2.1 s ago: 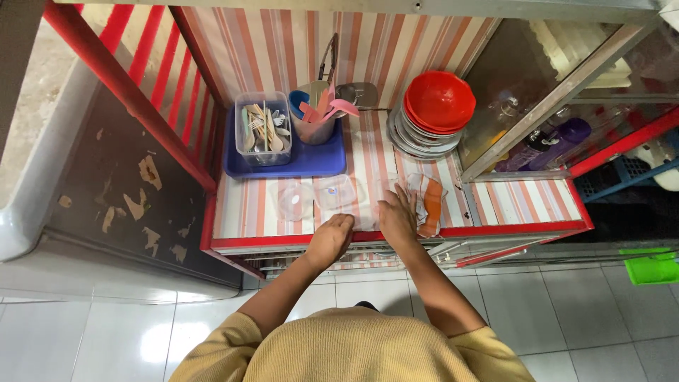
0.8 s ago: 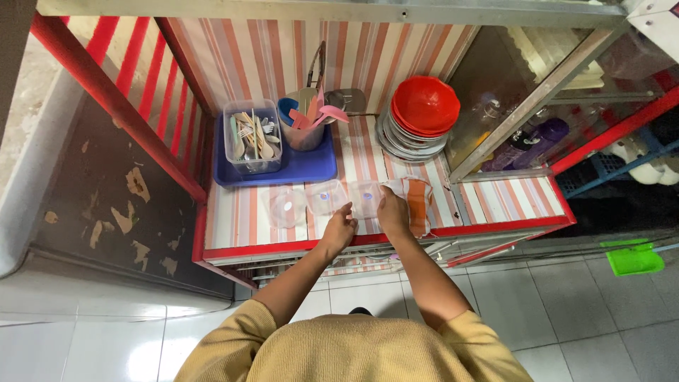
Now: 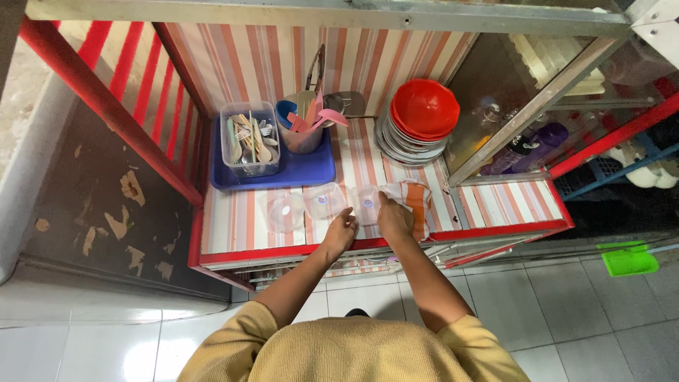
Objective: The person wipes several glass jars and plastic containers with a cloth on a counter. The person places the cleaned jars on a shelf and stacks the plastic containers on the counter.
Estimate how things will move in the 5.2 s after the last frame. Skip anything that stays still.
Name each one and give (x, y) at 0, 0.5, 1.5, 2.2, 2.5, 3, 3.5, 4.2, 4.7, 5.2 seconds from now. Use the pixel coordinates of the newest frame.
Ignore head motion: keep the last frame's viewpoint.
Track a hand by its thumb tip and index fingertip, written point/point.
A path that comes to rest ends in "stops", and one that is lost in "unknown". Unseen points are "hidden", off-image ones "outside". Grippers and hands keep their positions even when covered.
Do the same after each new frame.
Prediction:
orange and white cloth: (415, 208) (415, 208) (415, 208) (415, 208) (415, 208) (415, 208) (415, 208) (415, 208) (405, 198) (331, 192)
clear plastic container: (367, 206) (364, 210) (343, 213) (341, 215) (344, 224) (344, 219) (358, 218) (362, 187) stops
clear lid with blue dot: (367, 203) (364, 206) (340, 212) (338, 213) (343, 223) (343, 217) (359, 215) (363, 182) stops
clear lid with white dot: (285, 210) (285, 210) (285, 210) (285, 210) (285, 210) (285, 210) (285, 210) (278, 203) (304, 190) hidden
left hand: (355, 223)/(351, 209) (355, 217)/(349, 208) (322, 204)/(331, 190) (327, 203)/(334, 197) (339, 210)/(332, 191) (322, 190)/(334, 214) (332, 194)/(336, 209) (295, 224)/(288, 214) (291, 199)/(291, 192) (331, 219)/(327, 187)
right hand: (383, 209)/(382, 194) (380, 214)/(381, 196) (371, 199)/(358, 189) (366, 208)/(355, 197) (366, 198)/(352, 199) (371, 198)/(357, 202) (382, 205)/(371, 211) (371, 197)/(393, 185) (395, 210)/(401, 184) (342, 199)/(334, 176)

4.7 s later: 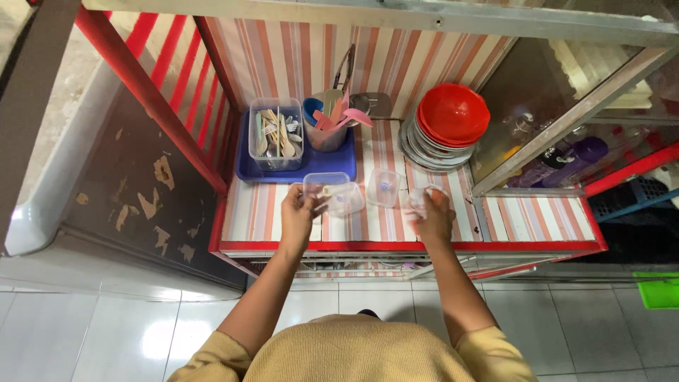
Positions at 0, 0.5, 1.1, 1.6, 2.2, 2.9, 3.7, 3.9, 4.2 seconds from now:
orange and white cloth: (426, 206) (353, 191) (328, 215) (403, 212) (437, 212) (437, 212) (437, 212) (424, 211) (431, 213)
clear plastic container: (305, 204) (305, 204) (305, 204) (305, 204) (305, 204) (305, 204) (309, 202) (319, 192) (341, 193)
clear lid with white dot: (326, 187) hidden hidden (361, 225) (375, 226) (387, 221) (384, 188) stops
left hand: (313, 195)/(313, 188) (350, 219)/(349, 186) (327, 194)/(338, 197) (354, 220)/(361, 216) (348, 225)/(347, 205) (288, 209)/(279, 213) (299, 208)/(290, 206) (312, 206)/(305, 195) (328, 210)/(326, 193)
right hand: (415, 217)/(423, 192) (362, 200)/(358, 176) (344, 222)/(330, 201) (413, 214)/(425, 191) (391, 228)/(393, 215) (410, 221)/(403, 213) (404, 203)/(412, 180) (416, 225)/(420, 203) (447, 208)/(454, 189)

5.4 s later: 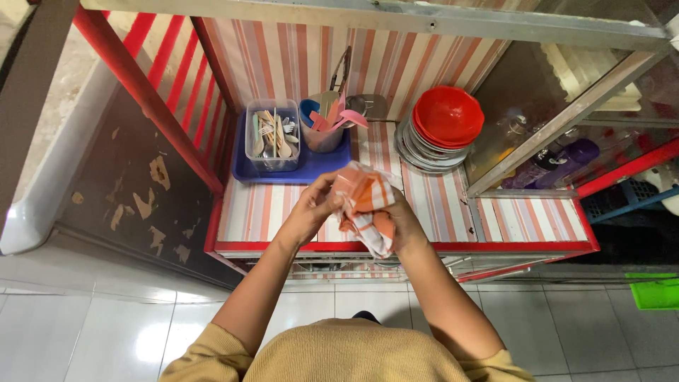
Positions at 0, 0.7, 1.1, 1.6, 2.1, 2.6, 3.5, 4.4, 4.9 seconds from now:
orange and white cloth: (366, 207) (341, 201) (376, 222) (398, 182) (378, 177) (385, 183) (430, 208) stops
clear plastic container: (345, 189) (342, 175) (353, 192) (359, 192) (368, 180) (365, 186) (326, 186) (335, 194) (354, 193)
clear lid with white dot: hidden hidden hidden hidden hidden hidden (383, 184) (374, 180) (359, 192)
left hand: (346, 202)/(347, 175) (328, 174)/(337, 178) (314, 167)/(325, 162) (339, 209)/(340, 207) (360, 212)/(360, 215) (361, 221)/(380, 211) (321, 214)/(328, 212) (326, 216)/(342, 207) (338, 204)/(330, 186)
right hand: (364, 207)/(358, 189) (342, 222)/(328, 193) (377, 211)/(368, 188) (404, 168)/(415, 144) (397, 153)/(385, 150) (393, 172)/(405, 147) (389, 194)/(401, 196) (388, 173)/(388, 174) (378, 175)/(377, 161)

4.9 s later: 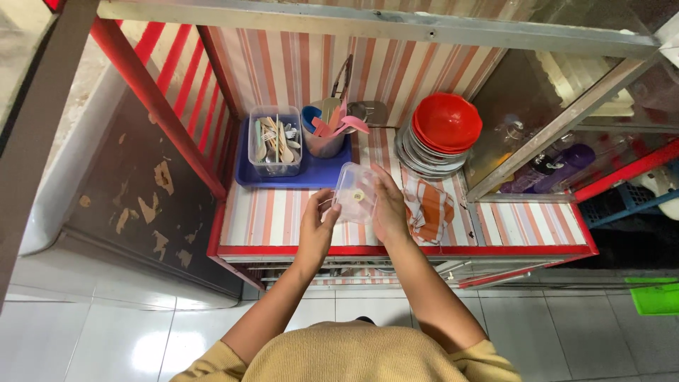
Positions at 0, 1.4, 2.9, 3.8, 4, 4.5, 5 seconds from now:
clear plastic container: (353, 195) (343, 209) (346, 245) (376, 185) (371, 183) stops
clear lid with white dot: (358, 194) (341, 206) (344, 243) (375, 181) (372, 179) (365, 181) (366, 179)
left hand: (338, 206)/(329, 188) (317, 187)/(327, 190) (344, 222)/(337, 228) (328, 225)/(329, 218) (324, 228)/(326, 220) (322, 225)/(320, 217) (321, 219)/(316, 221)
right hand: (377, 177)/(375, 164) (368, 193)/(356, 186) (357, 221)/(351, 224) (379, 190)/(384, 196) (376, 186)/(384, 194) (375, 191)/(388, 192) (404, 210)/(418, 194)

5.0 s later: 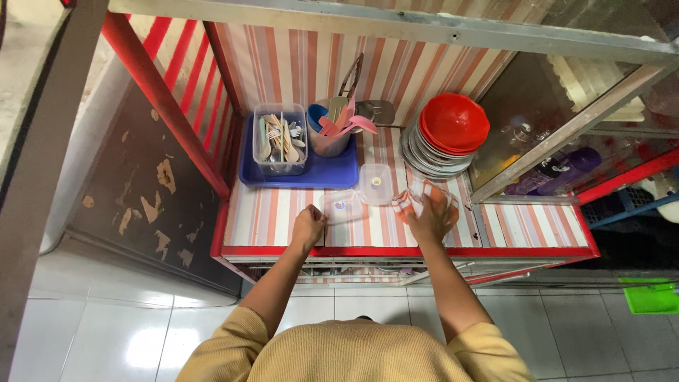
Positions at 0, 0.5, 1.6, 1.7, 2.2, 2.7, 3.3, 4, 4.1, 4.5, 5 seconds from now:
orange and white cloth: (430, 206) (434, 202) (370, 211) (372, 216) (412, 228) (417, 230) stops
left hand: (326, 217)/(320, 219) (329, 220)/(325, 218) (324, 201)/(323, 189) (318, 199)/(319, 191) (321, 200)/(325, 198) (332, 202)/(334, 191) (337, 211)/(329, 195) (334, 207)/(328, 192) (336, 205)/(329, 190) (335, 207)/(327, 188) (335, 200)/(331, 186)
right hand: (409, 209)/(423, 194) (441, 217)/(446, 203) (368, 208)/(371, 207) (372, 223)/(372, 207) (401, 226)/(413, 205) (341, 233)/(345, 209) (344, 241)/(345, 223) (349, 235)/(347, 222) (354, 232)/(350, 223) (360, 231)/(358, 225) (358, 231)/(352, 203)

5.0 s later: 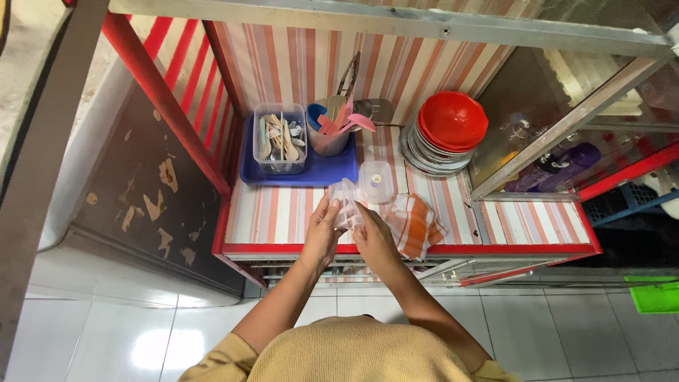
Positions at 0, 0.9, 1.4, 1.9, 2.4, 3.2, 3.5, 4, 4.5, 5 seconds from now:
orange and white cloth: (414, 224) (414, 224) (414, 224) (414, 224) (413, 212) (380, 229) (396, 236) (425, 235) (427, 232) (407, 234)
clear plastic container: (343, 207) (345, 213) (336, 215) (331, 212) (342, 212) (345, 197) (364, 204) (355, 206) (358, 203) (366, 189)
clear lid with blue dot: (351, 203) (364, 201) (388, 184) (380, 183) (380, 183) (380, 183) (380, 183) (380, 183) hidden hidden
left hand: (337, 200)/(333, 186) (330, 200)/(331, 195) (319, 204)/(330, 205) (311, 208)/(327, 205) (324, 202)/(333, 193) (338, 194)/(341, 176) (348, 197)/(361, 181) (336, 204)/(334, 201) (348, 213)/(338, 211) (362, 206)/(350, 208)
right hand: (359, 231)/(353, 203) (382, 211)/(381, 191) (405, 194)/(406, 189) (395, 208)/(416, 183) (399, 218)/(416, 198) (357, 229)/(348, 211) (358, 231)/(356, 215) (384, 223)/(378, 200) (375, 213)/(370, 187) (388, 209)/(377, 206)

